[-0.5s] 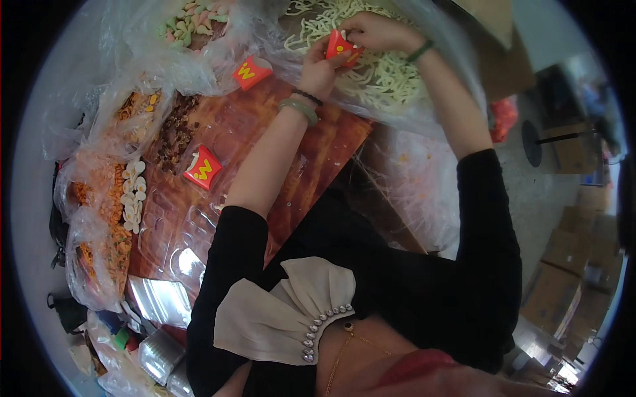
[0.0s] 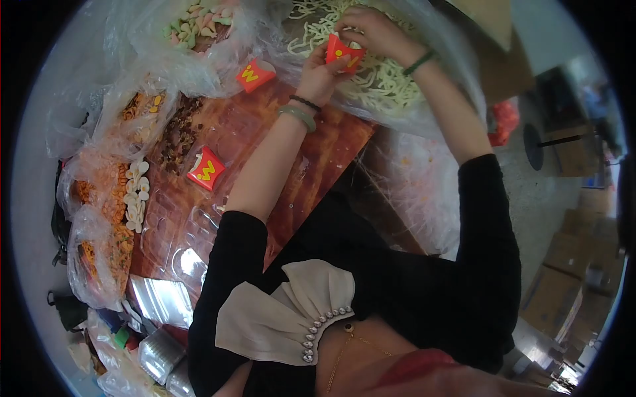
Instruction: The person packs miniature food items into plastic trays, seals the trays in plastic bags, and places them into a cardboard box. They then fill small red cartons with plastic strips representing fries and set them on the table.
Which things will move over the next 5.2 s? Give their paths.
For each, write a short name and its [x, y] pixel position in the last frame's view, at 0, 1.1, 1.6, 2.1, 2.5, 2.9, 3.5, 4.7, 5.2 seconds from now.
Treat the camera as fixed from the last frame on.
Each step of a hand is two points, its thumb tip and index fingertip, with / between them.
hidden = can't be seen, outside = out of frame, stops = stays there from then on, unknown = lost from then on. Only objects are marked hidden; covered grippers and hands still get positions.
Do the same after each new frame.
small red fry carton with yellow W: [344, 54] [330, 56] [334, 61] [329, 62] [333, 61] [331, 62] [336, 73] [164, 233] [161, 244]
left hand: [348, 56]/[341, 42] [327, 56]/[331, 42] [331, 59]/[335, 45] [325, 63]/[326, 47] [334, 63]/[332, 47] [334, 61]/[333, 49] [332, 74]/[332, 57] [167, 239]/[157, 228] [169, 255]/[141, 252]
right hand: [348, 31]/[340, 28] [354, 28]/[351, 26] [348, 24]/[340, 17] [357, 20]/[355, 20] [337, 46]/[334, 35] [339, 51]/[334, 46] [326, 45]/[322, 36] [163, 232]/[164, 221] [155, 238]/[149, 235]

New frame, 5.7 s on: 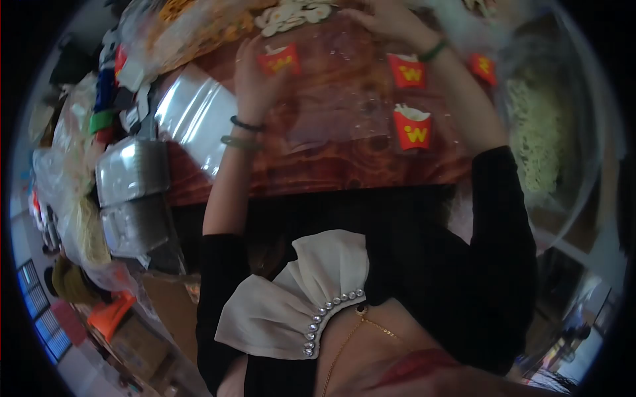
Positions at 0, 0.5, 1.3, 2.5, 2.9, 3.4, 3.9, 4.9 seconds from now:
small red fry carton with yellow W: [484, 67] [488, 71] [510, 73] [521, 106] [530, 116] stops
left hand: [292, 66]/[264, 38] [488, 84]/[498, 58] [515, 86]/[510, 60] [526, 115]/[523, 108] [535, 126]/[531, 119] [535, 124]/[533, 117] [536, 125]/[534, 118] [538, 124]/[538, 119]
right hand: [369, 22]/[368, 18] [492, 82]/[491, 80] [524, 96]/[523, 91] [524, 109]/[526, 107] [537, 125]/[538, 122] [542, 124]/[542, 120] [543, 123]/[541, 118] [552, 119]/[549, 114]

